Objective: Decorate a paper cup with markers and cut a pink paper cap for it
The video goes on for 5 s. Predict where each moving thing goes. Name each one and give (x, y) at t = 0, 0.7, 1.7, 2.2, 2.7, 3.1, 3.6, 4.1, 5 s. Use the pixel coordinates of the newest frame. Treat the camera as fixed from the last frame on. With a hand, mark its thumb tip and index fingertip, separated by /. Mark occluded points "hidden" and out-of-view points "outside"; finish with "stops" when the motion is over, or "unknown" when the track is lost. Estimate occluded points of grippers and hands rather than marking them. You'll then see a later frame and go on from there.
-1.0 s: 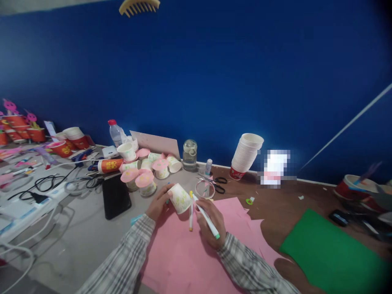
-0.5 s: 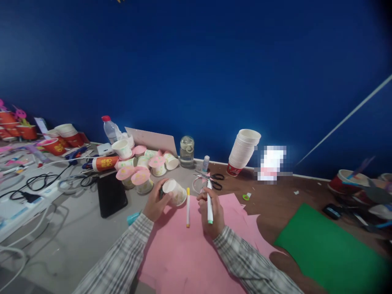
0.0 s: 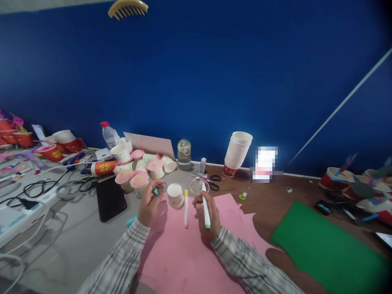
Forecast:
white marker with green end: hidden (202, 219) (203, 217) (208, 220) (205, 199) (193, 190) stops
white marker with yellow end: (186, 208) (186, 208) (186, 208) (186, 208) (186, 208) (186, 208) (189, 189) (186, 200) (196, 199)
green marker cap: (156, 192) (176, 204) hidden hidden hidden (198, 180) stops
left hand: (162, 194)/(162, 182) (178, 206)/(182, 198) (182, 215)/(188, 202) (191, 227)/(192, 223) (175, 200)/(168, 182) (177, 198)/(172, 183) (168, 197)/(165, 183) (174, 201)/(177, 199) (188, 213)/(185, 227)

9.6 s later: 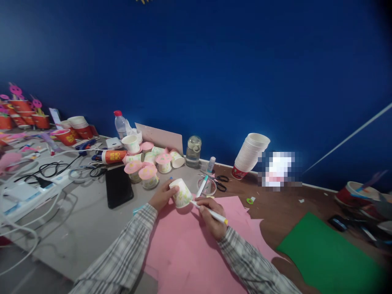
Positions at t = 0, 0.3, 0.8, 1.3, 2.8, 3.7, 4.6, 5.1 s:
white paper cup with drawings: (181, 193) (181, 193) (181, 193) (181, 193) (180, 195) (189, 194) (183, 192) (182, 194)
right hand: (201, 206)/(197, 205) (198, 209)/(192, 208) (197, 209)/(192, 208) (198, 208)/(194, 208) (199, 203)/(198, 192) (197, 208)/(200, 192) (198, 211)/(201, 195) (208, 207)/(199, 199)

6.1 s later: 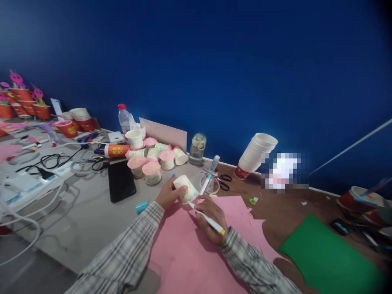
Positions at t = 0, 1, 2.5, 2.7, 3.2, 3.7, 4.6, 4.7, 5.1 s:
white marker with yellow end: (209, 220) (214, 208) stops
right hand: (198, 213)/(194, 210) (206, 202)/(203, 200) stops

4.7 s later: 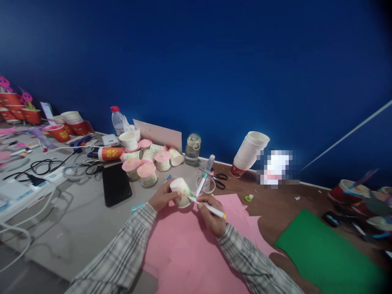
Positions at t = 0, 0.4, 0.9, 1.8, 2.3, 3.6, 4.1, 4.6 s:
left hand: (181, 193)/(182, 182) (181, 194)/(181, 182) (181, 193)/(182, 182) (181, 194)/(181, 182) (181, 194)/(182, 182) (178, 192)/(180, 181) (175, 190)/(175, 176) (175, 191)/(178, 178)
right hand: (201, 203)/(197, 202) (201, 203)/(198, 202) (202, 204)/(197, 202) (202, 204)/(198, 202) (202, 202)/(199, 200) (209, 196)/(203, 190) (203, 199)/(202, 188) (201, 200)/(201, 187)

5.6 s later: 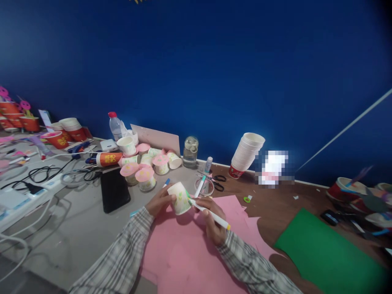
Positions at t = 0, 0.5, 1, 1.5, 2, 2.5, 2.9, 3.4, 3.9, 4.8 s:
white paper cup with drawings: (179, 198) (179, 199) (179, 198) (180, 199) (180, 199) (180, 199) (180, 198) (180, 197) (179, 197) (178, 182)
white marker with yellow end: (212, 215) (210, 215) (211, 214) (209, 215) (209, 215) (209, 215) (210, 214) (212, 205) (212, 204) (212, 202)
left hand: (176, 197)/(180, 187) (177, 197)/(180, 186) (176, 196)/(180, 185) (177, 197)/(181, 186) (177, 197)/(181, 186) (177, 197)/(181, 186) (177, 197)/(181, 186) (176, 196)/(180, 185) (175, 195)/(178, 184) (174, 190)/(169, 174)
right hand: (206, 209)/(196, 204) (202, 208)/(194, 205) (203, 208)/(195, 205) (200, 210)/(192, 207) (200, 210)/(192, 207) (200, 210)/(192, 208) (202, 208)/(194, 207) (209, 202)/(203, 191) unknown

